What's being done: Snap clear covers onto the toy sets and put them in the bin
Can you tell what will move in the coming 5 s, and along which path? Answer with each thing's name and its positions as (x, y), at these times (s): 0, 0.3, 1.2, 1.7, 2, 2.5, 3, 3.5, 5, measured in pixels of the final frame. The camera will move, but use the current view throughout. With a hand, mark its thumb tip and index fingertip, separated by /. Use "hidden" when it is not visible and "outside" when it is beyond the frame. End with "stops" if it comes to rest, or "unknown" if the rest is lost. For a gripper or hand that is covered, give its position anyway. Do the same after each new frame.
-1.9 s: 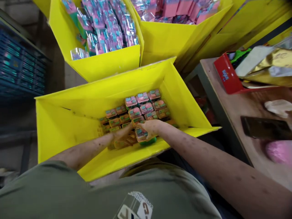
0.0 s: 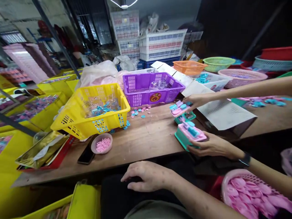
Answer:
pink and teal toy set: (189, 136) (189, 136) (159, 138) (149, 138) (145, 139) (145, 138) (145, 138) stops
clear plastic cover: hidden hidden hidden hidden (153, 84) (153, 85) (149, 100) (156, 113) (148, 130)
right hand: (127, 191)/(120, 185) (168, 161)/(161, 155) (150, 78)/(153, 81) (153, 89)/(156, 83) (147, 88)/(149, 79) (146, 84)/(149, 80) (143, 107)/(138, 88) (145, 116)/(146, 112) (133, 135)/(127, 125)

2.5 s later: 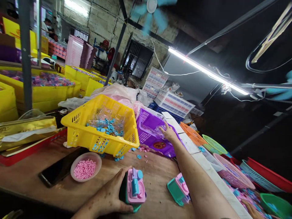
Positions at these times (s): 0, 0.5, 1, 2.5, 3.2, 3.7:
clear plastic cover: (161, 130) (157, 147) (154, 165) (135, 182) stops
right hand: (158, 128)/(161, 125) (162, 158)/(160, 134) (155, 167)/(153, 159) (133, 183)/(132, 164) stops

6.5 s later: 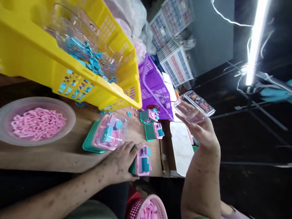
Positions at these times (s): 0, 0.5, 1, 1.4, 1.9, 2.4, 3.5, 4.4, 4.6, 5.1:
pink and teal toy set: (142, 161) (140, 158) (139, 157) (140, 157) (140, 157) (140, 155) (141, 157) (136, 142) (130, 133) (126, 129)
pink and teal toy set: (154, 131) (154, 131) (154, 131) (154, 131) (154, 131) (154, 131) (154, 131) (154, 131) (154, 132) (143, 150)
clear plastic cover: (194, 108) (153, 157) (164, 155) (158, 159) (168, 169) (150, 160) (151, 160) (138, 140) (133, 131) (131, 126)
left hand: (137, 179)/(144, 145) (138, 179)/(144, 146) (138, 178)/(144, 146) (138, 180)/(144, 146) (138, 179)/(144, 146) (138, 180)/(143, 144) (138, 180)/(142, 149) (133, 163)/(152, 155) (137, 163)/(159, 151) (131, 165)/(148, 148)
right hand: (185, 123)/(186, 120) (163, 156)/(153, 153) (182, 168)/(169, 162) (167, 180)/(164, 162) (170, 184)/(174, 156) (146, 181)/(148, 153) (147, 180)/(147, 154) (150, 148)/(144, 134) (156, 133)/(161, 126) (184, 128)/(178, 118)

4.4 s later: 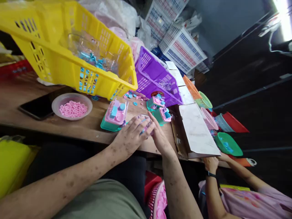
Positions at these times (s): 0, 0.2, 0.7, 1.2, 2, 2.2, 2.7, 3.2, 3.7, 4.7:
pink and teal toy set: (144, 125) (135, 115) (132, 112) stops
pink and teal toy set: (162, 116) (161, 116) (152, 132) (155, 133) (151, 135) (151, 135) (151, 136) (152, 137) stops
clear plastic cover: (145, 122) (137, 111) (134, 108) stops
clear plastic cover: hidden hidden hidden hidden (170, 129) (169, 131) (161, 135) (170, 134) (156, 135) (156, 135)
left hand: (140, 136)/(153, 126) (140, 132)/(153, 116) (142, 143)/(153, 125) (141, 136)/(149, 124) (150, 147)/(149, 124) (151, 148)/(149, 125) (148, 149)/(150, 126) (150, 151)/(151, 127) stops
right hand: (153, 123)/(148, 115) (161, 115)/(167, 109) (179, 99)/(175, 94) (140, 66)/(144, 68) (179, 124)/(170, 115) (178, 126)/(167, 116) (168, 130)/(163, 128) (168, 140)/(164, 123) (151, 145)/(155, 121) (151, 145)/(152, 121)

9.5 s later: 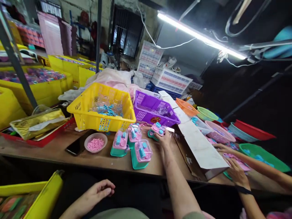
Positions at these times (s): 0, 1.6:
pink and teal toy set: (156, 131) (173, 167)
left hand: (111, 188)/(114, 189) (173, 182)/(171, 154)
right hand: (153, 131)/(156, 128) (187, 167)/(184, 156)

